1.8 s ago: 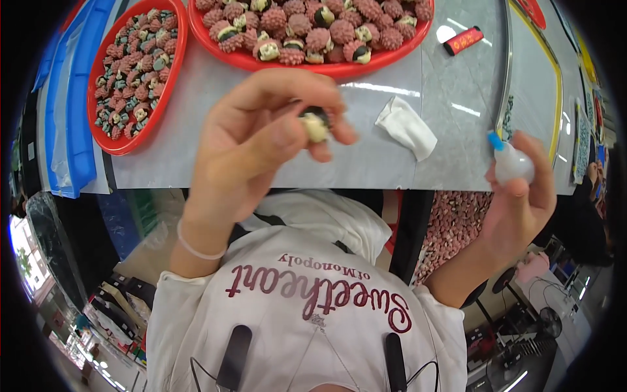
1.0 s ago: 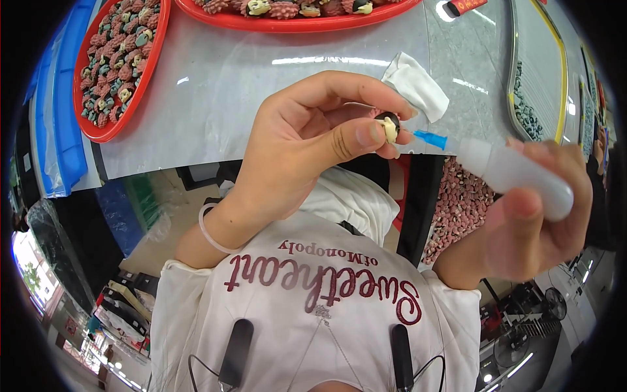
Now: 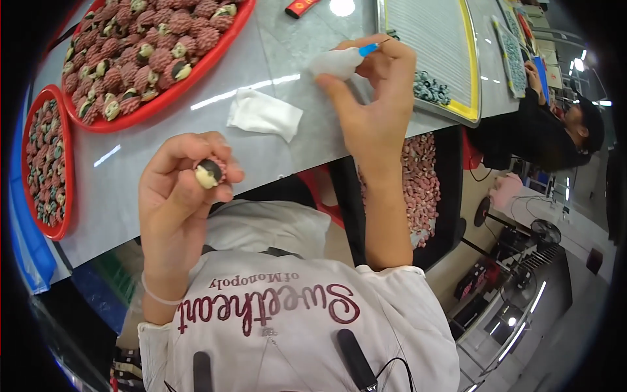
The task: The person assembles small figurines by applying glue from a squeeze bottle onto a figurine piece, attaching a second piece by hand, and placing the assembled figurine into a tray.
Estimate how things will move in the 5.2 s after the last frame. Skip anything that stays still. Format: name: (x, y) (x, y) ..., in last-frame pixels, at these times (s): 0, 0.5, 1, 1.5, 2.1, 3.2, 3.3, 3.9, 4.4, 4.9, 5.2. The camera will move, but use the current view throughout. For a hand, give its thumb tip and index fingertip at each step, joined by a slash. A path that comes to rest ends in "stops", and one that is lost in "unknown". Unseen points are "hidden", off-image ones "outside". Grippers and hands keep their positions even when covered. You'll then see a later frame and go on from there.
translucent glue bottle with blue nozzle: (338, 64) (341, 65) (341, 65) (341, 65) (341, 65) (341, 65) (341, 65) (341, 65) (378, 104) (321, 150) (258, 233)
figurine head with pink bumpy hat: (210, 172) (194, 159) (187, 168) (217, 181) (237, 193) (42, 168) hidden hidden hidden hidden hidden
small blue-grey figurine body: hidden hidden (457, 86) (391, 122) (282, 184) (49, 157) (49, 156) hidden hidden hidden hidden
figurine head with pink bumpy hat: hidden hidden hidden hidden hidden hidden hidden hidden (174, 166) (202, 184) (203, 182)
left hand: (183, 177)/(207, 148) (162, 166)/(188, 135) (159, 175)/(184, 143) (196, 188)/(217, 152) (219, 209)/(239, 162) (46, 163)/(47, 148) (35, 158)/(33, 142) (85, 36)/(92, 18) (169, 176)/(176, 129) (191, 201)/(207, 149) (197, 200)/(211, 151)
right hand: (328, 77)/(366, 44) (436, 96)/(434, 84) (460, 94)/(459, 76) (412, 138)/(397, 101) (273, 210)/(296, 167) (315, 142)/(320, 108) (341, 129)/(346, 101) (392, 87)/(401, 59) (384, 130)/(395, 72) (389, 155)/(378, 85) (324, 272)/(344, 174)

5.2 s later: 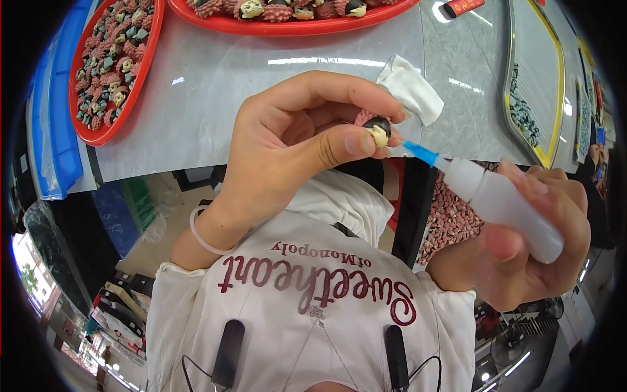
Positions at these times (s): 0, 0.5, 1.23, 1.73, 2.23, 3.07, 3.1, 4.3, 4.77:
translucent glue bottle with blue nozzle: (505, 204) (549, 156) (467, 60) (467, 60) (467, 60) (467, 60) (467, 60) (467, 60) (525, 133)
figurine head with pink bumpy hat: (375, 129) (382, 122) (351, 101) (361, 100) (411, 137) (399, 144) (393, 140) hidden hidden
small blue-grey figurine body: hidden hidden hidden hidden (517, 158) (418, 149) (411, 145) hidden hidden
left hand: (381, 146)/(380, 101) (382, 124)/(384, 93) (336, 104)/(344, 73) (349, 102)/(357, 71) (409, 141)/(405, 95) (404, 168)/(390, 113) (401, 165)/(387, 110) outside (387, 183)/(398, 134)
right hand: (492, 255)/(533, 180) (550, 179)/(560, 148) (532, 107)/(531, 101) (534, 110)/(535, 99) (524, 171)/(525, 142) (411, 163)/(441, 154) (407, 163)/(436, 153) (512, 94)/(520, 75) (530, 156)/(525, 102)

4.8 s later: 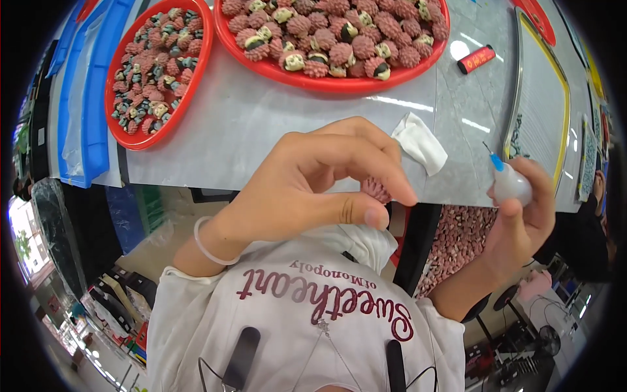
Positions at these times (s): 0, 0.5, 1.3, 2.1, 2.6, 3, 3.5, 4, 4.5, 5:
translucent glue bottle with blue nozzle: (510, 184) (509, 206) (491, 237) (472, 117) (476, 121) stops
figurine head with pink bumpy hat: (376, 190) (390, 179) (398, 179) (402, 180) (406, 173) (409, 176) (427, 201) (422, 209) (380, 181) hidden
small blue-grey figurine body: hidden hidden hidden hidden (526, 157) (538, 182) (469, 210) (438, 217) (376, 191) hidden
left hand: (387, 225)/(400, 188) (384, 171)/(398, 148) (400, 184)/(396, 155) (399, 187)/(392, 160) (405, 179)/(396, 152) (409, 182)/(401, 152) (428, 206)/(423, 174) (427, 220)/(423, 186) (391, 226)/(395, 165) (162, 56)/(163, 38)
right hand: (513, 204)/(518, 154) (543, 227)/(522, 170) (484, 275)/(512, 215) (463, 127)/(497, 108) (528, 163)/(532, 155) (542, 194)/(544, 169) (476, 238)/(482, 203) (434, 219)/(455, 217) (370, 261)/(401, 191) (504, 195)/(509, 170)

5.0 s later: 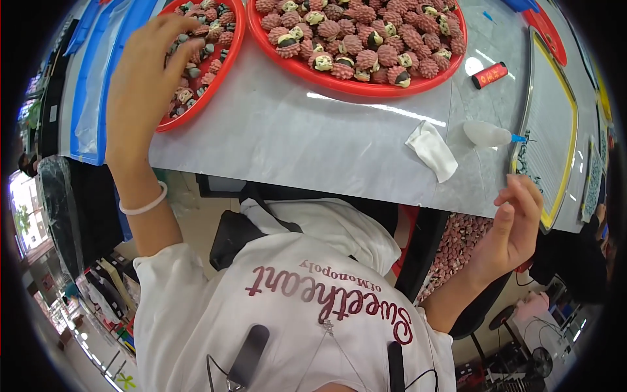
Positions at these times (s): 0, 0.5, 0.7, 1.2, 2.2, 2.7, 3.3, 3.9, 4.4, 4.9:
translucent glue bottle with blue nozzle: (487, 134) (487, 134) (471, 133) (522, 206) (489, 242) (519, 170) (489, 135) stops
figurine head with pink bumpy hat: hidden hidden (365, 69) (408, 180) (413, 182) (420, 179) (402, 169) (438, 185) (442, 207) (435, 207)
small blue-grey figurine body: hidden hidden hidden hidden hidden hidden hidden (537, 207) (461, 214) (449, 213)
left hand: (196, 41)/(198, 25) (264, 22)/outside (345, 62)/(354, 49) (408, 188)/(417, 166) (416, 192)/(420, 164) (425, 187)/(422, 157) (403, 174)/(396, 146) (434, 184)/(438, 158) (444, 217)/(441, 182) (431, 223)/(433, 184)
right hand: (509, 204)/(515, 182) (530, 182)/(539, 170) (480, 149)/(492, 128) (529, 233)/(536, 184) (481, 275)/(516, 229) (521, 177)/(539, 173) (540, 182)/(543, 177) (544, 219)/(543, 193) (458, 231)/(485, 200) (433, 224)/(464, 210)

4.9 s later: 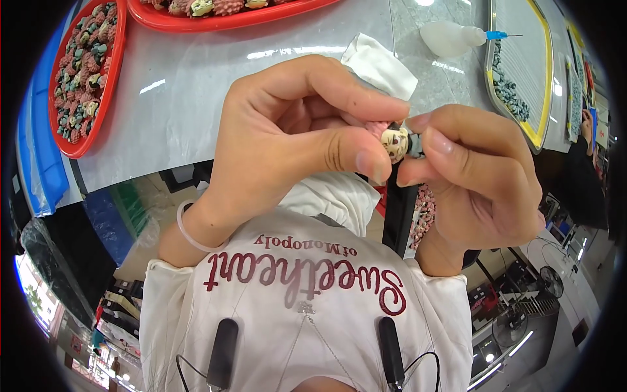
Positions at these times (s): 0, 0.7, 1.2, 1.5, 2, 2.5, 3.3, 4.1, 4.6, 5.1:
translucent glue bottle with blue nozzle: (452, 38) (452, 38) (452, 38) (452, 38) (452, 38) (463, 50) (520, 127) (494, 128) (485, 198) (478, 209)
figurine head with pink bumpy hat: hidden hidden hidden hidden hidden (255, 61) (334, 110) (343, 120) (347, 125) (346, 129)
left hand: (385, 168)/(381, 108) (81, 80)/(83, 56) (82, 74)/(79, 62) (75, 73)/(74, 63) unknown
right hand: (396, 166)/(440, 136) (441, 137)/(448, 92) (463, 110)/(467, 98) (466, 111)/(468, 100) (499, 129)/(501, 118) (464, 55)/(469, 33) (560, 151)/(530, 92) (542, 150)/(510, 90) (501, 268)/(531, 175) (473, 271)/(524, 182)

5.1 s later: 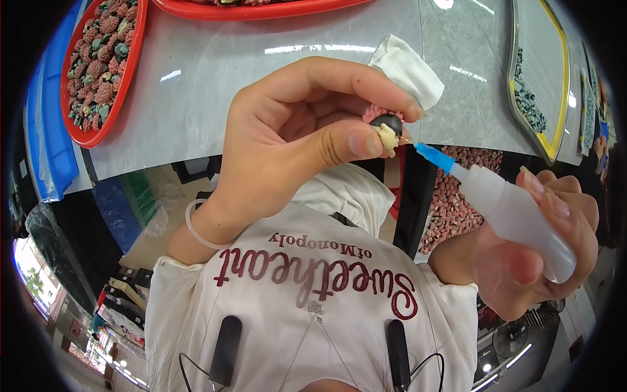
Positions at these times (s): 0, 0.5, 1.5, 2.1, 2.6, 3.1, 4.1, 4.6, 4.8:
translucent glue bottle with blue nozzle: (514, 216) (538, 125) (479, 63) stops
figurine head with pink bumpy hat: (384, 128) (382, 112) (396, 109) (413, 123) (408, 141) (405, 132) hidden hidden hidden
small blue-grey figurine body: hidden hidden hidden (485, 123) (444, 153) (426, 136) hidden hidden hidden
left hand: (391, 147)/(382, 90) (387, 128)/(386, 79) (388, 120)/(389, 84) (418, 131)/(410, 88) (411, 156)/(400, 101) (415, 156)/(406, 104) (99, 71)/(97, 54) (114, 69)/(90, 44) (113, 59)/(93, 31)
right hand: (493, 276)/(546, 193) (546, 143)/(548, 109) (541, 99)/(543, 90) (499, 145)/(487, 104) (442, 172)/(479, 141) (419, 145)/(452, 138) (554, 118)/(560, 103) outside (513, 9)/outside

